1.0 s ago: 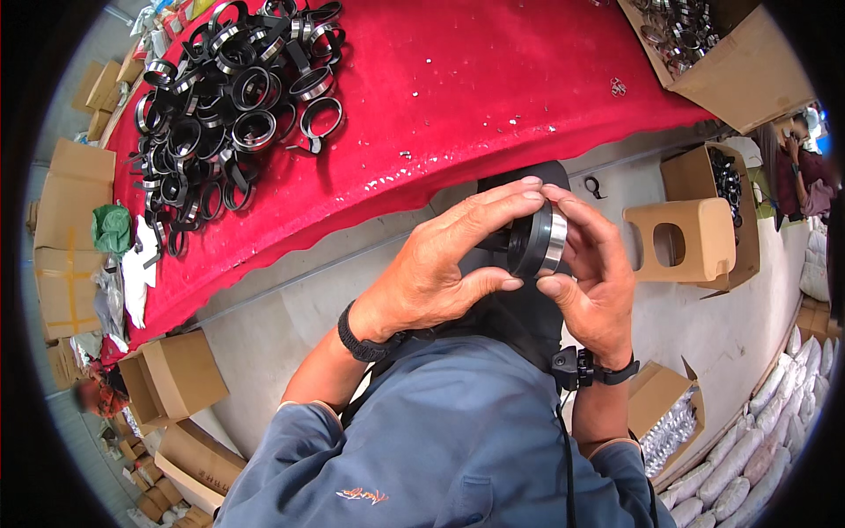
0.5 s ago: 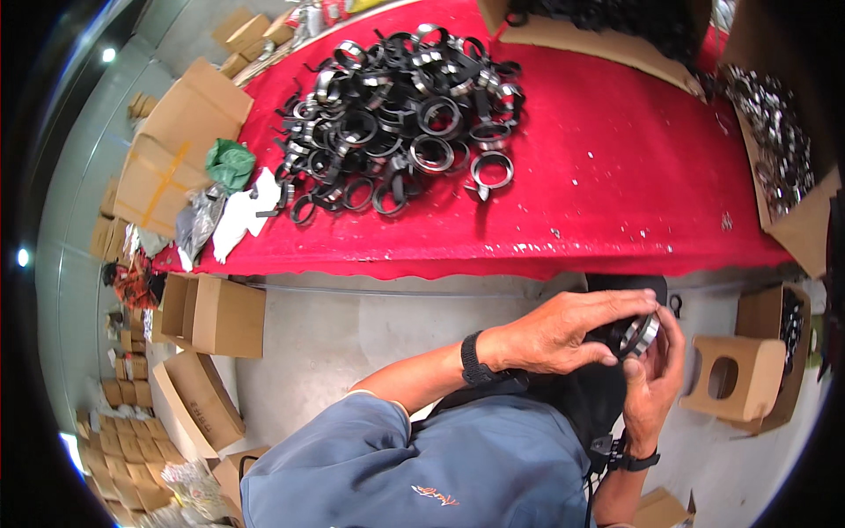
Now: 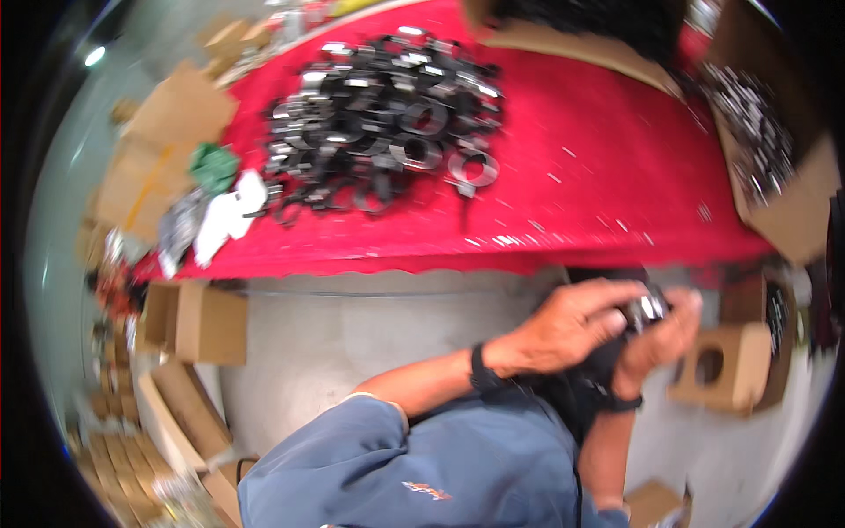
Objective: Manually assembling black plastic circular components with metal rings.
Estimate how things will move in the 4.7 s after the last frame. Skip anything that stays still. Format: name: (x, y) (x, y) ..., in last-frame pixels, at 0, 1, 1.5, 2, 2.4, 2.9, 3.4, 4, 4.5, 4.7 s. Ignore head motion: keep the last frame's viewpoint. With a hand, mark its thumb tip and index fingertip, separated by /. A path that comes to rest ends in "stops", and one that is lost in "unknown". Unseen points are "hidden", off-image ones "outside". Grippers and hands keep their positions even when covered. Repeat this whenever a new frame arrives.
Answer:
black plastic ring with tab: (639, 314) (616, 319) (602, 294) (616, 298) (620, 304) (627, 326) (629, 319) (621, 291) (606, 130) (577, 104)
silver metal ring: (650, 310) (608, 314) (655, 323) (629, 306) (624, 308) (631, 323) (632, 312) (622, 285) (606, 129) (577, 104)
left hand: (626, 331)/(638, 293) (608, 338)/(610, 326) (604, 312)/(598, 319) (609, 320)/(614, 317) (607, 326)/(606, 318) (607, 351)/(606, 330) (628, 321)/(597, 315) (620, 289)/(606, 278) (583, 105)/(569, 104) (559, 97)/(548, 94)
right hand: (694, 301)/(661, 306) (607, 348)/(641, 290) (641, 338)/(662, 290) (608, 338)/(649, 277) (604, 339)/(644, 279) (667, 308)/(642, 297) (684, 283)/(649, 308) (679, 262)/(633, 282) (608, 140)/(622, 129) (585, 113)/(598, 107)

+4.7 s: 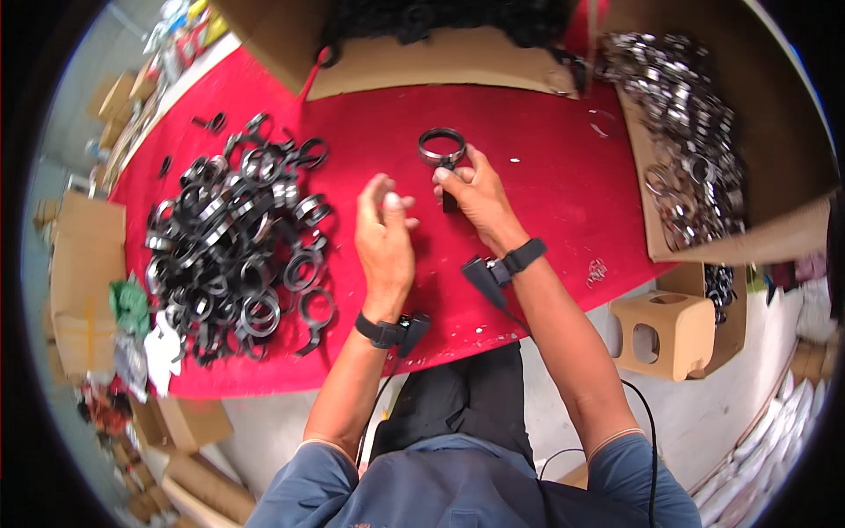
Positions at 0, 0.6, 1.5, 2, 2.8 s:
black plastic ring with tab: (441, 147) (395, 145) (395, 145) hidden hidden
silver metal ring: (441, 147) (395, 144) (395, 144) hidden hidden
pile of assembled black and metal rings: (238, 244) (238, 244) (228, 241) (251, 213) (270, 183)
left hand: (391, 197)/(386, 179) (278, 407)/(223, 394) (219, 332)/(198, 309) (264, 282)/(254, 275) (353, 256)/(357, 233)
right hand: (442, 179)/(466, 149) (447, 373)/(452, 318) (342, 290)/(383, 306) (400, 268)/(394, 289) (505, 260)/(522, 266)

